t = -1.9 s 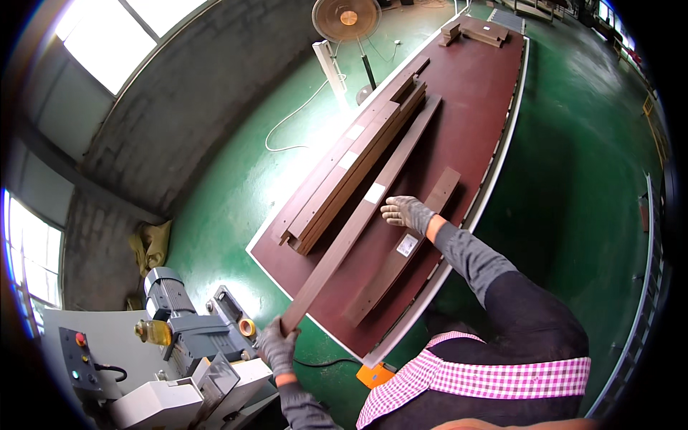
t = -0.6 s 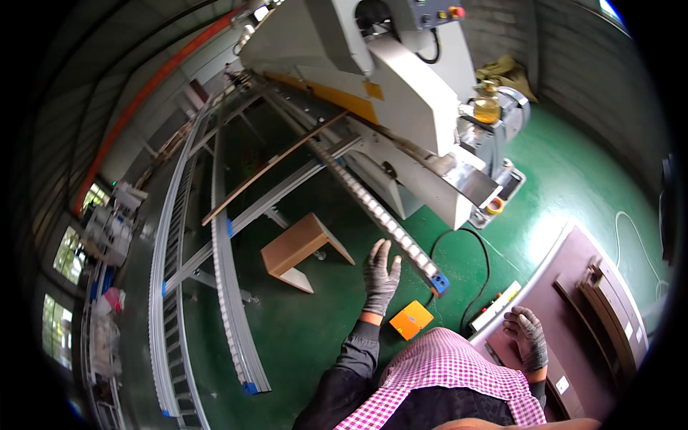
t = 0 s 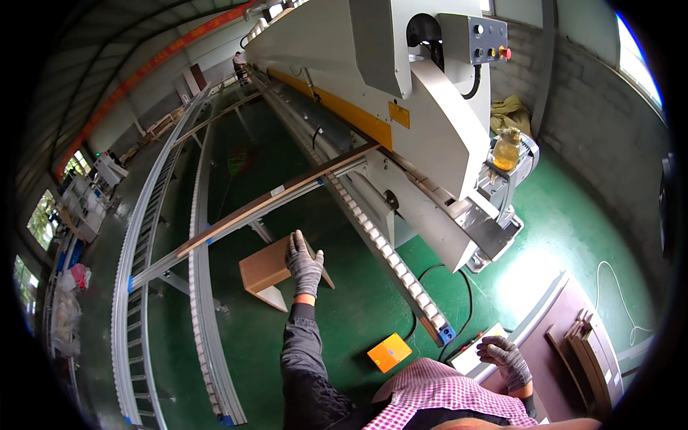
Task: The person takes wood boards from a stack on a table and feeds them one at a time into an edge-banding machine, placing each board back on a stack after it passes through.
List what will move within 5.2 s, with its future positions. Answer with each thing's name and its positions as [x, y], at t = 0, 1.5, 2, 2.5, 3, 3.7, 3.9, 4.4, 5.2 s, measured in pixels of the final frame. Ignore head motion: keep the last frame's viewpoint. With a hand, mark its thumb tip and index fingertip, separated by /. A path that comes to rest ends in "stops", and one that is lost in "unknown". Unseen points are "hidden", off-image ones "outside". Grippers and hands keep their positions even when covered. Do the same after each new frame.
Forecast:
long brown wood board: [271, 196] [492, 336] [590, 400] [596, 396] [591, 397] [582, 391] [582, 386] [587, 392] [587, 392]
left hand: [320, 252]/[297, 229] [381, 335]/[389, 299] [529, 350]/[549, 326] [546, 341]/[559, 325] [516, 347]/[524, 327] [427, 352]/[427, 337] [420, 355]/[417, 340] [389, 339]/[385, 328] [319, 303]/[306, 282]
right hand: [491, 345]/[484, 341] [461, 373]/[454, 350] [570, 391]/[567, 388] [586, 394]/[579, 392] [544, 420]/[538, 414] [570, 364]/[565, 360] [569, 362]/[564, 359] [556, 360]/[546, 356] [509, 349]/[494, 345]

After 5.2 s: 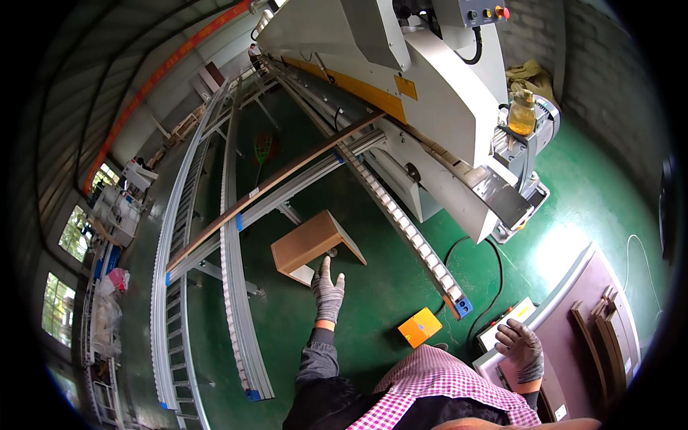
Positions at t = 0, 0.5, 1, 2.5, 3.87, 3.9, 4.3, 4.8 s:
long brown wood board: [261, 188] [261, 188] [312, 216] hidden hidden hidden [594, 385] [575, 397]
left hand: [341, 276]/[327, 256] [278, 289]/[254, 267] [269, 258]/[259, 239] [469, 301]/[475, 282] [544, 327]/[551, 298] [544, 327]/[551, 298] [554, 325]/[559, 295] [468, 330]/[474, 314]
right hand: [525, 327]/[510, 321] [467, 347]/[449, 344] [368, 341]/[361, 335] [572, 413]/[569, 405] [576, 409]/[587, 414] [576, 407]/[588, 413] [580, 401]/[589, 408] [571, 373]/[583, 369]

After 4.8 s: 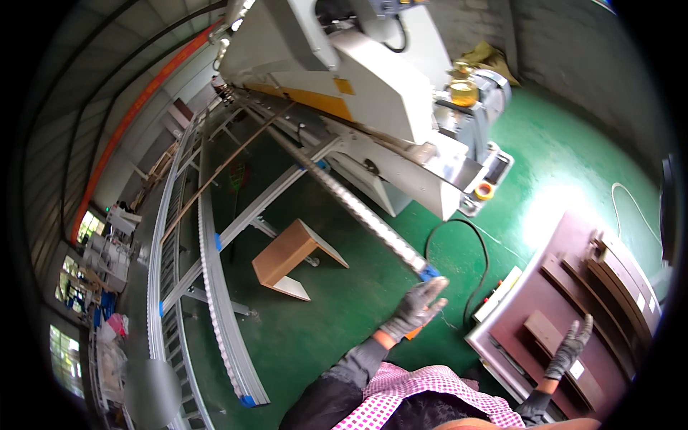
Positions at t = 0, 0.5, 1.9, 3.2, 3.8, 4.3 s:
long brown wood board: [219, 169] [219, 169] [243, 222] [274, 333] [558, 348] [605, 358]
left hand: [444, 300]/[446, 281] [239, 285]/[219, 273] [228, 258]/[206, 244] [213, 327]/[203, 299] [340, 288]/[354, 248] [447, 260]/[463, 225]
right hand: [578, 323]/[590, 315] [330, 311]/[330, 303] [342, 338]/[349, 326] [277, 314]/[272, 304] [565, 359]/[561, 349] [616, 361]/[614, 357]

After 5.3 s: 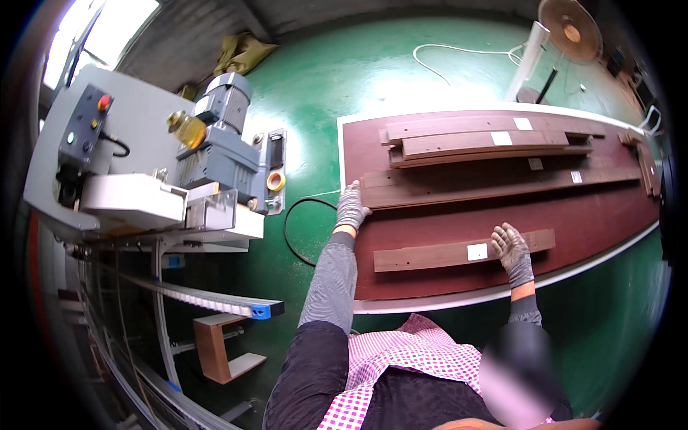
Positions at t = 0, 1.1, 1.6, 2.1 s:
long brown wood board: [99, 355] [99, 355] [99, 355] [176, 378]
left hand: [368, 212]/[355, 181] [218, 405]/[200, 406] [231, 420]/[225, 429] [191, 392]/[171, 395]
right hand: [511, 228]/[504, 224] [281, 366]/[282, 364] [267, 378]/[269, 376] [283, 372]/[287, 370]

